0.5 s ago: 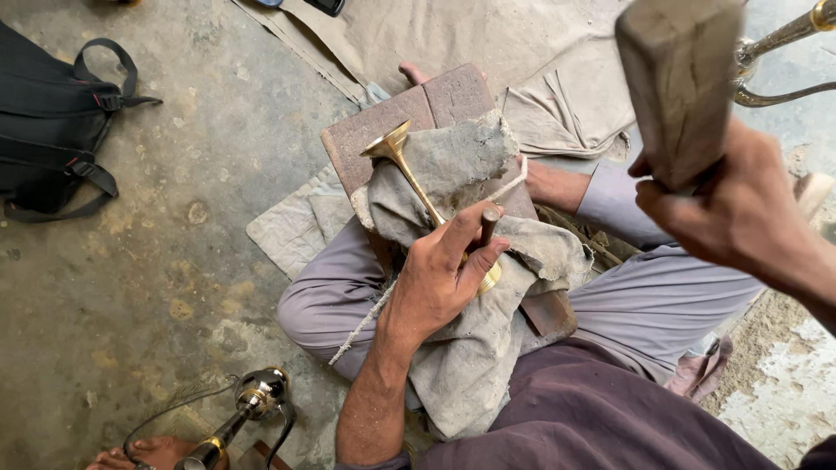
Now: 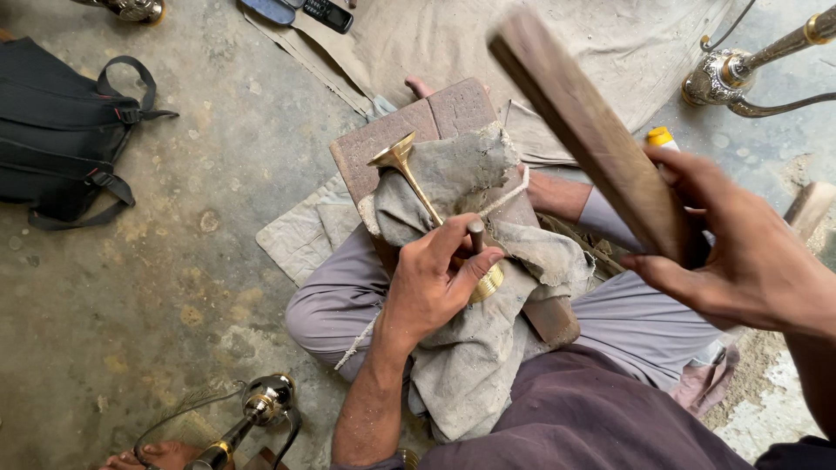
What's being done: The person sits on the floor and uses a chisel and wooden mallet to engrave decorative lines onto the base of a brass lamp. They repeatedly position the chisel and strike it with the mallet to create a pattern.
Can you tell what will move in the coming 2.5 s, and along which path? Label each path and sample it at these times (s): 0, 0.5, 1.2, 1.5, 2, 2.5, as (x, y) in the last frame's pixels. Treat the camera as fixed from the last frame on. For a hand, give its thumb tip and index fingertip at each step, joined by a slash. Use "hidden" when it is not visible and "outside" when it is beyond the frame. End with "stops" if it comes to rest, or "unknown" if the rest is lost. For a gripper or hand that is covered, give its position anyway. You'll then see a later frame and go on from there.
long wooden mallet: (614, 163) (532, 196) (574, 105) (542, 184) (557, 183) (536, 165)
left hand: (496, 255)/(482, 226) (498, 257)/(486, 226) (500, 252)/(489, 212) (502, 250)/(492, 217) stops
right hand: (627, 264)/(643, 162) (600, 226)/(585, 178) (614, 208)/(607, 163) (612, 181)/(605, 162) (624, 177)/(617, 165) (617, 187)/(609, 168)

